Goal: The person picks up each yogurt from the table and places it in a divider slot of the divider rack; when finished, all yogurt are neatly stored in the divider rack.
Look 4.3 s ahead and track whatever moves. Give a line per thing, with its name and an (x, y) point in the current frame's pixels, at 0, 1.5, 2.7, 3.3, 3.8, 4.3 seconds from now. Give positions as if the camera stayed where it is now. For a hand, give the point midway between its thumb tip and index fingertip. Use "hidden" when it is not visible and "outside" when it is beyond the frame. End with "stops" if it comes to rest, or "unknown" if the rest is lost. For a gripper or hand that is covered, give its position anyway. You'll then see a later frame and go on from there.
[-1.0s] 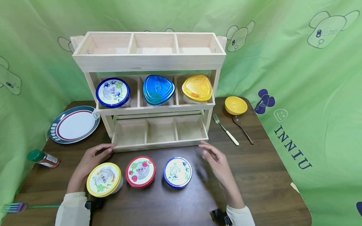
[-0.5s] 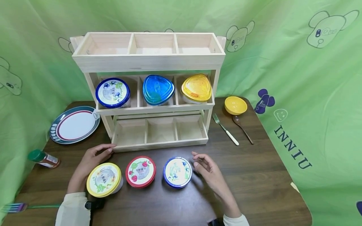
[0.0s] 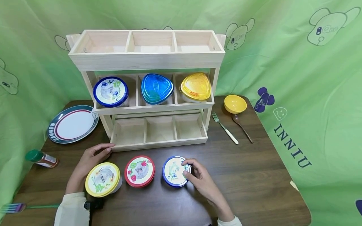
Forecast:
blue-lidded yogurt cup: (177, 171) (222, 149) (205, 126) (196, 124) (192, 124) (191, 124)
right hand: (184, 170) (233, 150) (217, 125) (206, 124) (200, 124) (202, 124)

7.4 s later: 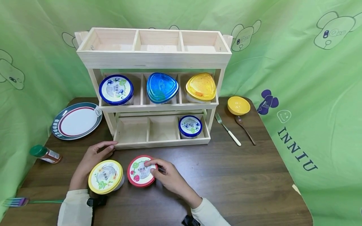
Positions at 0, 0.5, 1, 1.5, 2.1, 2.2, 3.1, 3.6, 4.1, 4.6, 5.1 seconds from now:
red-lidded yogurt cup: (142, 171) (155, 168) (171, 160) (178, 145) (171, 133) (170, 132) (160, 126) stops
right hand: (148, 170) (161, 167) (178, 159) (185, 145) (181, 131) (179, 130) (167, 127) (165, 130) (165, 139) (159, 144) (139, 157)

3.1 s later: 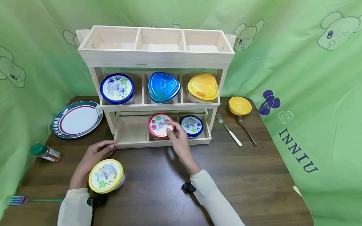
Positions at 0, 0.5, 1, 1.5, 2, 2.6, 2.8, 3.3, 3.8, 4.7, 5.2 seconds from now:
yellow-lidded yogurt cup: (106, 176) (106, 176) (106, 176) (106, 176) (106, 176) (106, 176) (106, 175) (106, 176) (121, 175) (152, 153) (153, 143)
right hand: (168, 126) (166, 129) (166, 138) (160, 144) (140, 156) (119, 171) (115, 174) (112, 176) (128, 172) (161, 152) (162, 142)

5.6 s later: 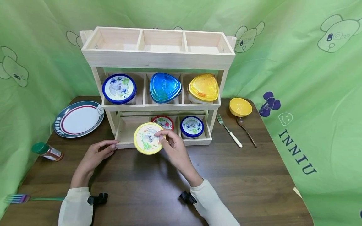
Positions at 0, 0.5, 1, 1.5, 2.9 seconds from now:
yellow-lidded yogurt cup: (149, 138) (144, 133) (138, 126) (133, 127) (132, 129)
right hand: (159, 137) (153, 132) (146, 129) (140, 128) (138, 136)

